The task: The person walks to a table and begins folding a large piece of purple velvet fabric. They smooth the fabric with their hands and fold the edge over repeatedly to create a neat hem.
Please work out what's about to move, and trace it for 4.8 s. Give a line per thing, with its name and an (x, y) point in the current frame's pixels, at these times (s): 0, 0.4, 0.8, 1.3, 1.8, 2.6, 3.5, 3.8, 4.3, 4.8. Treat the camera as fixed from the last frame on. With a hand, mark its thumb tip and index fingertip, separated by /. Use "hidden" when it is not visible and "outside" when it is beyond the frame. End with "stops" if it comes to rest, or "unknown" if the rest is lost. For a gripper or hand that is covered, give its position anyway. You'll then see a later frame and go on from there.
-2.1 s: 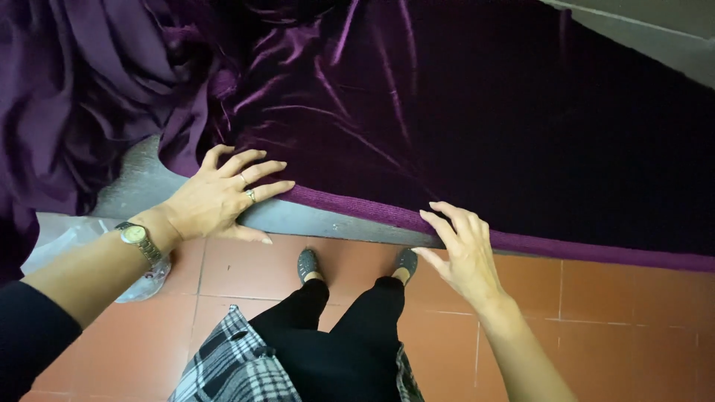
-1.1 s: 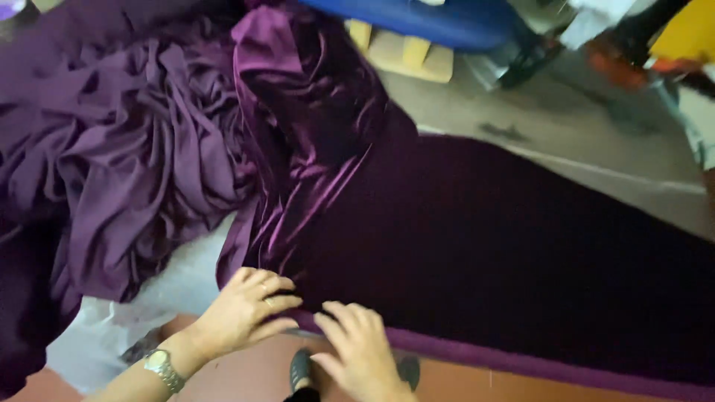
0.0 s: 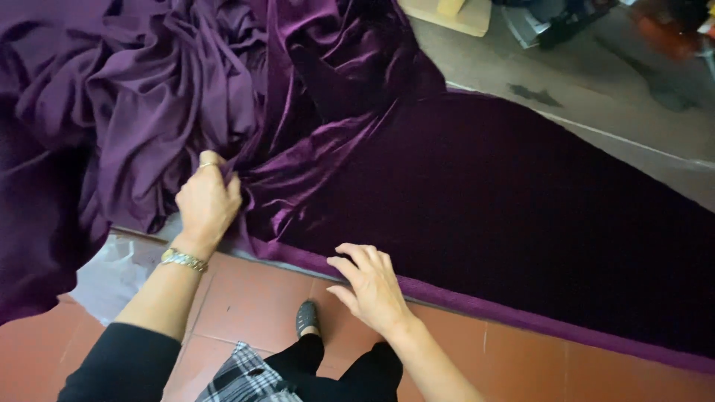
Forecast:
large purple velvet fabric: (352, 173) (368, 169) (396, 176) (390, 172) (387, 170) (393, 169) (386, 173) (392, 170) (403, 178) (412, 176)
left hand: (234, 176)/(222, 171) (246, 186)/(219, 163) (357, 240)/(368, 237) (342, 231)/(365, 221) (323, 215)/(344, 209) (326, 268)/(332, 259) (321, 269)/(321, 268) (325, 276)/(328, 264) (380, 253)/(389, 215) (415, 295)/(420, 258)
right hand: (333, 291)/(330, 263) (366, 276)/(366, 251) (497, 287)/(497, 278) (489, 293)/(492, 282) (487, 292)/(491, 281) (481, 315)/(481, 296) (484, 313)/(485, 301) (491, 313)/(495, 296) (524, 288)/(537, 262) (508, 293)/(523, 265)

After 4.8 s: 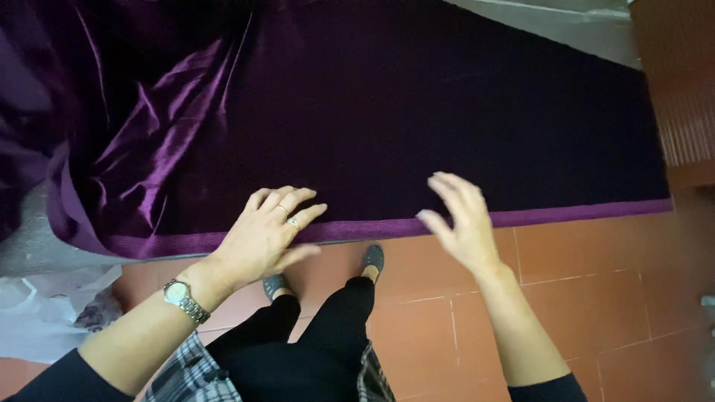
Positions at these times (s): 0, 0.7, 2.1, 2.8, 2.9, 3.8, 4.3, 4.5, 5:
large purple velvet fabric: (279, 117) (278, 114) (260, 113) (271, 117) (271, 112) (273, 115) (271, 95) (271, 99) (270, 103)
left hand: (321, 250)/(318, 209) (288, 258)/(300, 194) outside outside outside outside outside outside outside
right hand: (421, 214)/(428, 181) (381, 241)/(373, 197) (366, 196)/(382, 154) (368, 186)/(383, 153) (361, 195)/(382, 157) (364, 217)/(383, 161) stops

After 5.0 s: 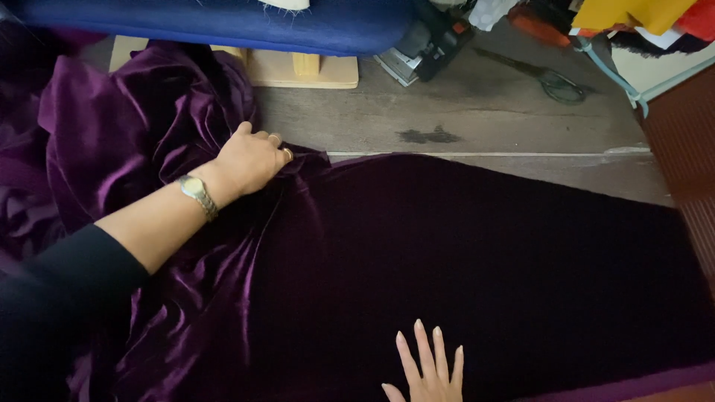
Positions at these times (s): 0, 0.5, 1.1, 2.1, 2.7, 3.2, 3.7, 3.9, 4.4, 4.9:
large purple velvet fabric: (288, 268) (287, 269) (289, 267) (292, 268) (302, 282) (300, 296) (313, 296) (316, 287) (320, 296) (327, 317)
left hand: (267, 164)/(284, 159) (289, 166)/(290, 146) (332, 230)/(321, 187) (339, 192)/(332, 160) (322, 292)/(332, 256) (277, 351)/(269, 306) (275, 287)/(257, 247) (273, 279)/(252, 242) (273, 283)/(254, 246) (350, 398)/(351, 366)
right hand: (383, 387)/(399, 334) (382, 386)/(400, 334) (383, 381)/(400, 333) (384, 382)/(401, 336) (429, 377)/(437, 335) (561, 356)/(573, 324) (596, 278)/(602, 249) (594, 269)/(597, 243) (636, 283)/(637, 256) (654, 335)/(653, 304)

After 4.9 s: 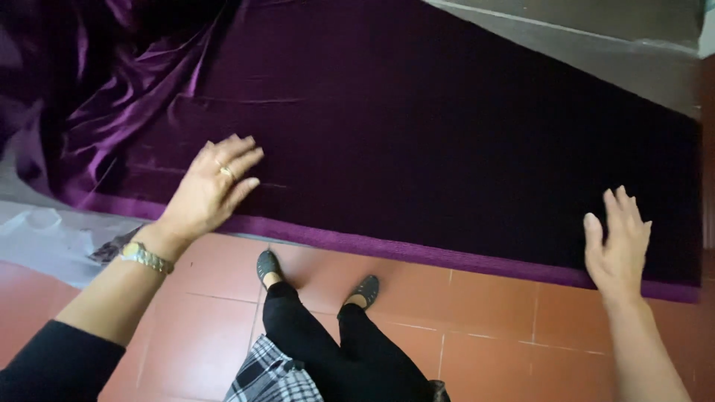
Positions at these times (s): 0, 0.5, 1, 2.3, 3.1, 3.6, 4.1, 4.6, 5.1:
large purple velvet fabric: (240, 95) (235, 100) (226, 98) (213, 107) (217, 106) (217, 107) (214, 110) (221, 109) (225, 101)
left hand: (255, 182)/(260, 153) (256, 245)/(259, 213) (250, 199)/(265, 185) (245, 244)/(240, 225) (215, 220)/(216, 224) (211, 231)/(206, 235) (211, 238)/(202, 234) (211, 232)/(198, 241) (188, 235)/(191, 200)
right hand: (592, 215)/(607, 190) (449, 272)/(456, 244) (348, 232)/(342, 217) (336, 254)/(330, 225) (346, 243)/(336, 228) (347, 243)/(336, 228) (349, 252)/(340, 233) (356, 260)/(347, 239) (357, 263)/(347, 225)

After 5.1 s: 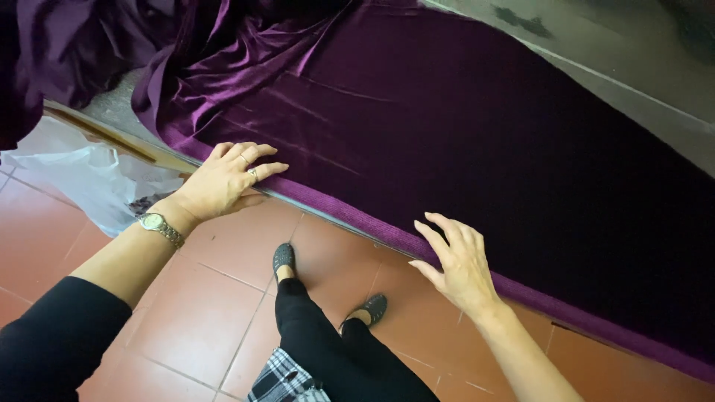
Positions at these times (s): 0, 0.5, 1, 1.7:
large purple velvet fabric: (333, 87) (334, 89) (339, 94) (354, 88)
left hand: (265, 198)/(280, 166) (263, 202)/(278, 174) (289, 203)/(294, 167) (343, 172)/(345, 127)
right hand: (415, 263)/(417, 224) (418, 263)/(418, 228) (479, 242)/(486, 217) (637, 287)/(667, 273)

